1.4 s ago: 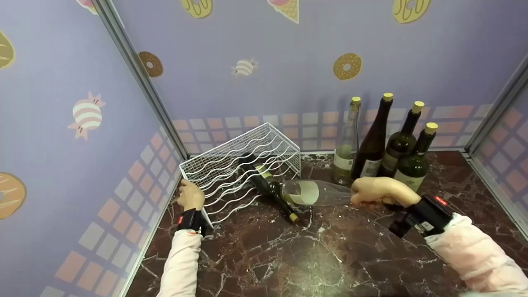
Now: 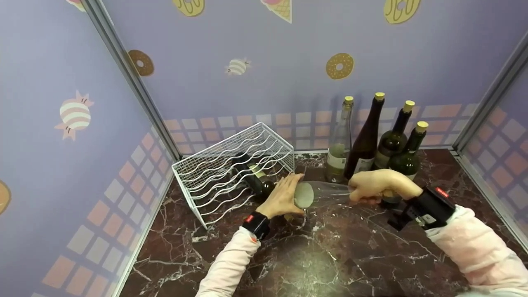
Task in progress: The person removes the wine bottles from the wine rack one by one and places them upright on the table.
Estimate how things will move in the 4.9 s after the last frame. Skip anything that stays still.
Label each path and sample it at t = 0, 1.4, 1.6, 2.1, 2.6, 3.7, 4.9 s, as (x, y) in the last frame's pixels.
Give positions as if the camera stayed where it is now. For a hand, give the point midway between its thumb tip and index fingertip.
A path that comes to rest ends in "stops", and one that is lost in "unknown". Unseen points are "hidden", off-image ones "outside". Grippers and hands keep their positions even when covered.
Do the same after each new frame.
clear glass wine bottle: (318, 195) (320, 199) (319, 199) (318, 197) (315, 186) (329, 180) (350, 183)
left hand: (301, 192) (302, 197) (301, 197) (300, 195) (299, 190) (322, 194) (341, 199)
right hand: (354, 197) (350, 202) (345, 198) (337, 165) (357, 139) (335, 143) (350, 142)

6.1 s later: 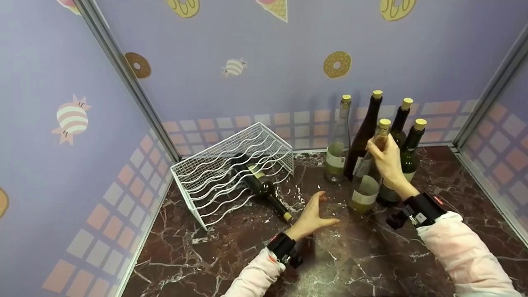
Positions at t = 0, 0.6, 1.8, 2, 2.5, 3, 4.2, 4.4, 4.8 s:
left hand: (328, 203) (326, 204) (327, 204) (326, 205) (326, 205) (308, 193) (181, 178) (175, 184) (177, 187)
right hand: (368, 138) (370, 137) (375, 127) (382, 120) (360, 129) (318, 166) (316, 184) (316, 184) (311, 184)

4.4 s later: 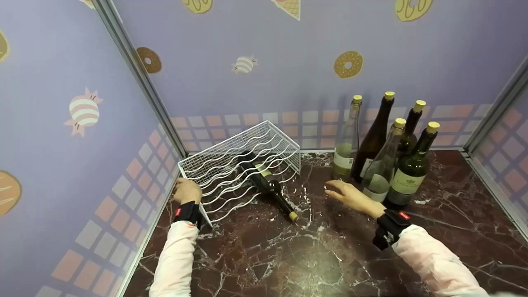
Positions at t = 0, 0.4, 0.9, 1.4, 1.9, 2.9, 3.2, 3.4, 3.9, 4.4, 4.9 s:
dark green wine bottle: (266, 181) (266, 181) (266, 181) (266, 181) (265, 180) (271, 186) (272, 188) (276, 189) (291, 192) (306, 192) (318, 198)
right hand: (323, 184) (318, 184) (302, 186) (284, 191) (276, 196) unknown

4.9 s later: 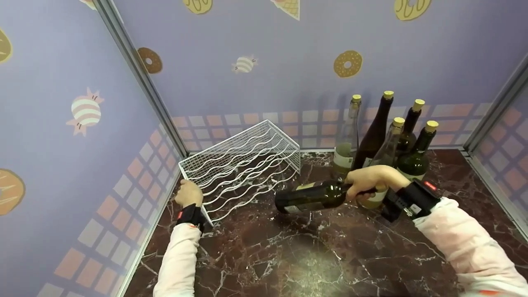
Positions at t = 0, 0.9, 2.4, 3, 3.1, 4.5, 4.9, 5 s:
dark green wine bottle: (318, 196) (318, 196) (316, 202) (312, 198) (311, 197) (325, 197) (330, 197) (332, 198)
left hand: (185, 182) (291, 183) (309, 200) (305, 197) (304, 196) (324, 195) (329, 197) (330, 197)
right hand: (349, 196) (349, 195) (348, 199) (331, 154) (334, 144) (326, 150) stops

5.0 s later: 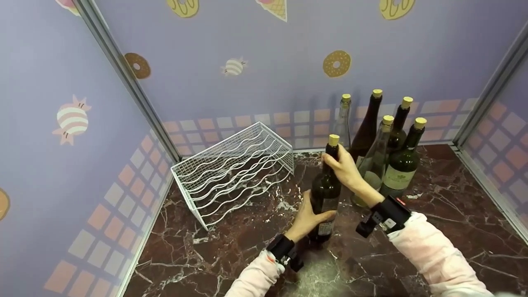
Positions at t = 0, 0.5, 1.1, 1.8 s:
dark green wine bottle: (325, 198) (334, 185) (339, 176) hidden
right hand: (321, 150) (329, 142) (335, 135) unknown

